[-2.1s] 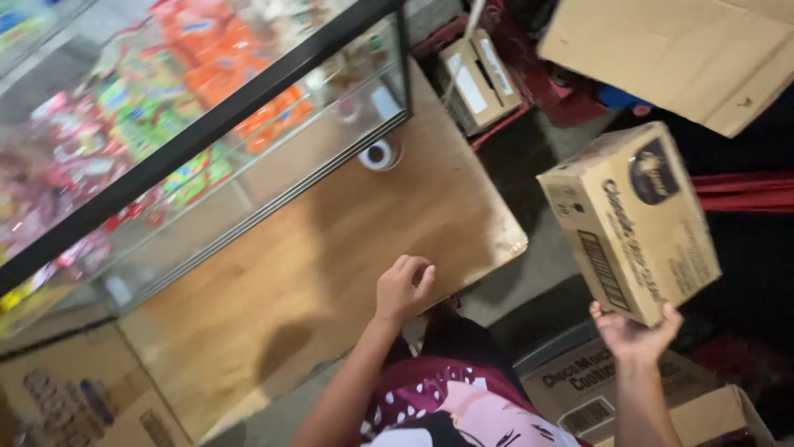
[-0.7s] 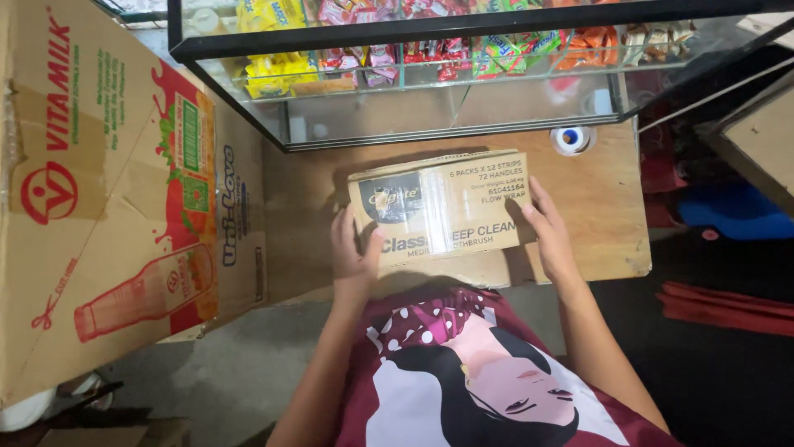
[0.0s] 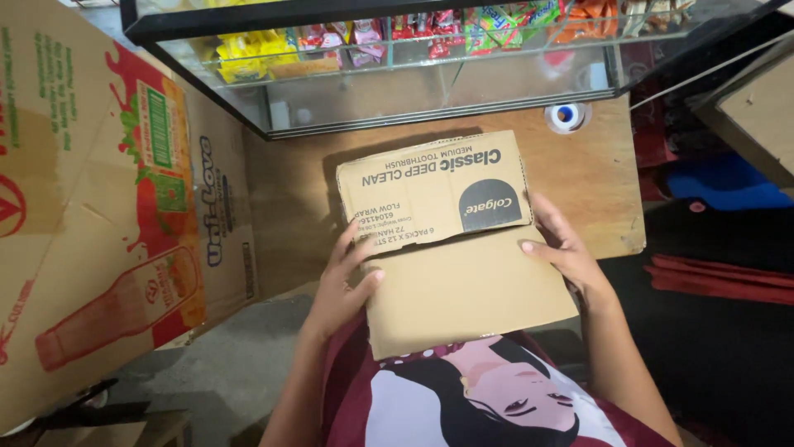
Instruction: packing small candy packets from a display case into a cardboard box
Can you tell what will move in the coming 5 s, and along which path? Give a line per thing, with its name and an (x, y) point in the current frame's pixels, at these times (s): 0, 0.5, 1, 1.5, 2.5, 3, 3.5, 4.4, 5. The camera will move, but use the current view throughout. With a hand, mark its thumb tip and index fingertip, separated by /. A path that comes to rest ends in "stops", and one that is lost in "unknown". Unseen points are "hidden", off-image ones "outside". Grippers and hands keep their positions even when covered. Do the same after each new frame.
small Colgate cardboard box: (440, 226) (440, 222) (445, 205) (436, 216) (436, 209) (434, 210) (421, 216) (431, 231) (449, 196)
left hand: (378, 275)/(375, 238) (410, 250)/(418, 191) (383, 139)/(382, 110) (360, 174)/(330, 141) (438, 247)/(424, 230) (445, 249)/(424, 249) (370, 269)/(316, 225) (393, 311)/(383, 288) (397, 271)/(378, 256)
right hand: (525, 247)/(531, 197) (513, 237)/(530, 181) (516, 234)/(513, 219) (519, 254)/(520, 251) (537, 226)/(533, 218) (542, 195)/(570, 171) (500, 207)/(530, 170) (494, 187)/(497, 161) (500, 135)/(511, 118)

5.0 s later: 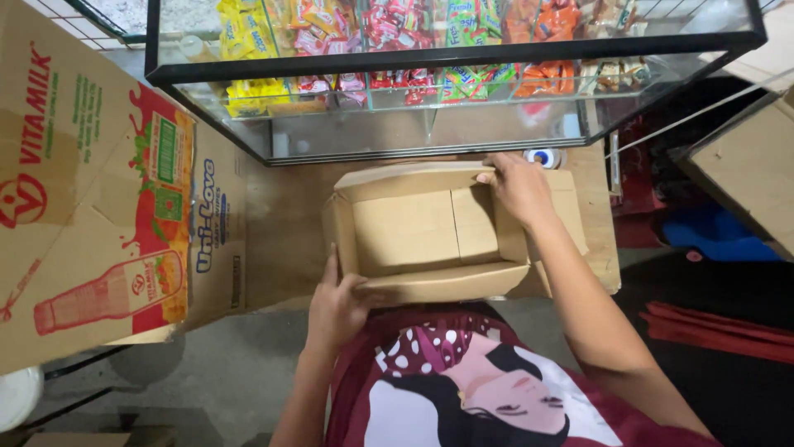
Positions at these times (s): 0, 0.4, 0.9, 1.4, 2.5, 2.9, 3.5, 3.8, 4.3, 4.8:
bunch of green candy packets: hidden hidden hidden hidden hidden (492, 21) (471, 149) (437, 206) (407, 227) (381, 233)
left hand: (378, 299)/(360, 283) (385, 288)/(369, 266) (421, 226)/(414, 205) (436, 213)/(441, 207) (439, 153)/(446, 147) (440, 174)/(448, 169) (439, 187)/(444, 166) (432, 196)/(446, 184) (400, 212)/(414, 206) (374, 224)/(386, 215)
right hand: (478, 177)/(488, 163) (479, 176)/(489, 160) (464, 182)/(474, 161) (486, 52)/(489, 38) (485, 52)/(501, 11) (476, 60)/(492, 23) (469, 155)/(469, 137) (440, 209)/(437, 198) (426, 238)/(421, 231) (401, 234)/(395, 223)

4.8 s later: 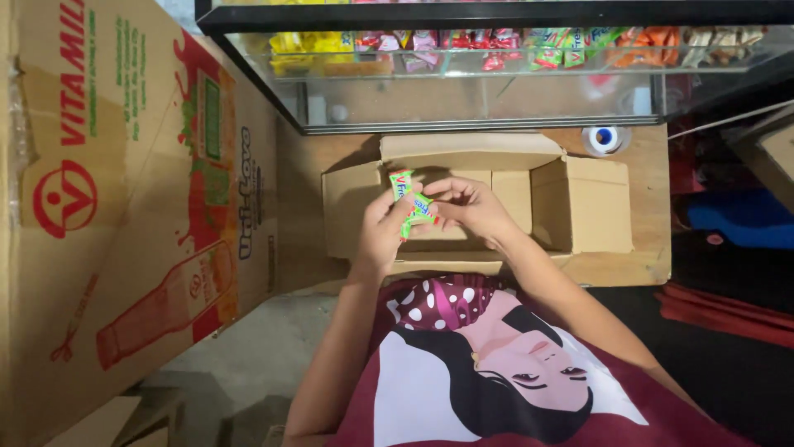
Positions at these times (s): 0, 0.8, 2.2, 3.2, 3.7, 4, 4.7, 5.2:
green V-Fresh candy packet: hidden (405, 204) (388, 196) (390, 188) stops
green V-Fresh candy packet: hidden hidden (338, 227) (392, 218) (411, 193) (409, 192) (407, 185) (407, 185)
green V-Fresh candy packet: hidden hidden hidden hidden hidden (389, 236) (424, 187) (424, 188)
bunch of green candy packets: (412, 205) (396, 233) (369, 236) (413, 252) (379, 239) (377, 243) (384, 226) (383, 225)
left hand: (406, 195)/(418, 185) (392, 222)/(397, 209) (356, 226)/(363, 215) (411, 231)/(419, 226) (375, 239)/(375, 221) (380, 237)/(378, 219) (385, 205)/(386, 186) (379, 218)/(370, 187)
right hand: (434, 208)/(426, 195) (422, 203)/(417, 199) (388, 193)/(400, 204) (399, 215)/(392, 212) (413, 189)/(417, 190) (412, 189)/(416, 192) (431, 188)/(427, 187) (426, 189)/(428, 194)

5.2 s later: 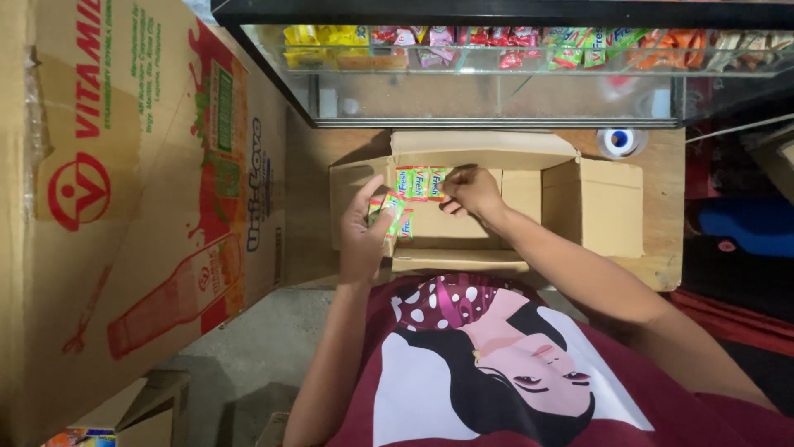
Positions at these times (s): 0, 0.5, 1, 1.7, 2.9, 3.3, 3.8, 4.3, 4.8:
green V-Fresh candy packet: (392, 207) (397, 208) (438, 180) (447, 184) (452, 178) stops
bunch of green candy packets: (396, 219) (394, 219) (408, 200) hidden hidden hidden hidden hidden hidden
left hand: (392, 210)/(384, 179) (398, 207)/(395, 183) (422, 202)/(422, 180) (404, 208)/(408, 176) (394, 201)/(395, 173) (400, 200)/(400, 173) (419, 202)/(425, 182) (405, 200)/(408, 180) (387, 204)/(384, 181)
right hand: (439, 185)/(442, 190) (436, 184)/(443, 191) (457, 176)/(452, 176) (454, 177)/(459, 169) (408, 231)/(414, 207) (413, 226)/(412, 205) (473, 183)/(482, 190) (451, 199)/(452, 168) (433, 197)/(431, 169)

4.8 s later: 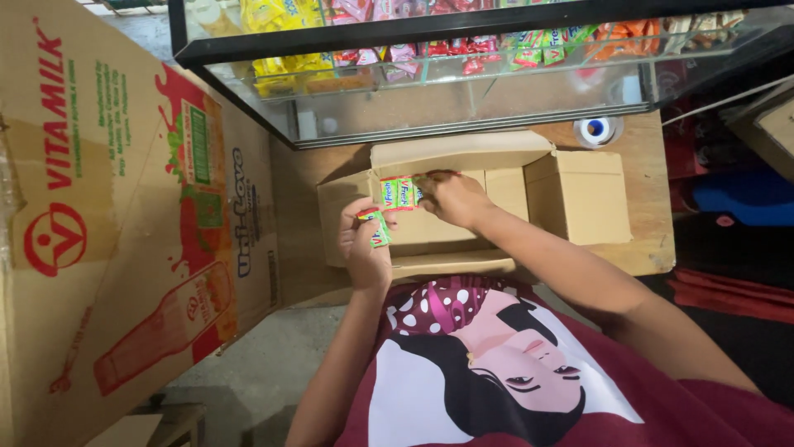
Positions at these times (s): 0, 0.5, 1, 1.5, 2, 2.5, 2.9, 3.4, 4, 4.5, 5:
green V-Fresh candy packet: (376, 228) (373, 228) (375, 226) (406, 215) (450, 195) (474, 187) (475, 187) (490, 183) stops
left hand: (375, 221)/(369, 199) (371, 221)/(366, 201) (374, 220)/(369, 200) (404, 206)/(413, 179) (445, 186)/(447, 175) (447, 217)/(459, 197) (447, 217)/(459, 197) (463, 210)/(469, 193) (491, 207)/(493, 190) (501, 193)/(504, 176) (500, 149)/(508, 140)
right hand: (422, 207)/(417, 179) (404, 209)/(402, 180) (392, 213)/(390, 189) (452, 204)/(446, 176) (462, 187)/(455, 178) (477, 182)/(481, 184) (476, 180)/(482, 183) (533, 89)/(536, 106) (512, 15)/outside outside outside

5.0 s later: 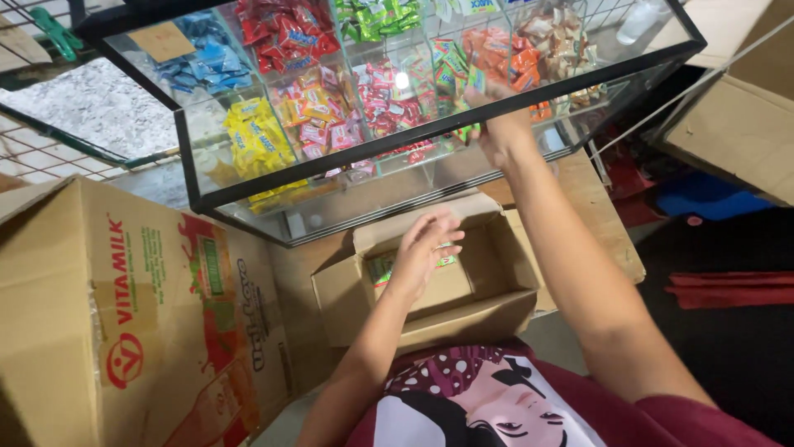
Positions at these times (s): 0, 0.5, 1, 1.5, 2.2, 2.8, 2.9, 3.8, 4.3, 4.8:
green V-Fresh candy packet: hidden (453, 225) (435, 246) (461, 254) (457, 249) stops
bunch of green candy packets: (470, 109) (446, 254) (431, 269) (417, 268) (430, 263) (419, 263) (421, 264) (431, 261) (436, 262) (440, 255)
left hand: (444, 226)/(451, 215) (456, 253)/(452, 230) (438, 265)/(438, 249) (415, 269)/(416, 251) (436, 267)/(433, 253) (421, 265)/(423, 250) (423, 266)/(425, 252) (432, 266)/(435, 254) (437, 265)/(442, 255) (450, 255)/(446, 246)
right hand: (463, 90)/(460, 84) (454, 234)/(452, 225) (442, 247)/(442, 243) (465, 254)/(468, 259) (461, 242)/(462, 249) (478, 245)/(477, 236) (476, 246)/(474, 242) (481, 273)/(469, 252) (472, 271)/(466, 245) (460, 258)/(456, 260)

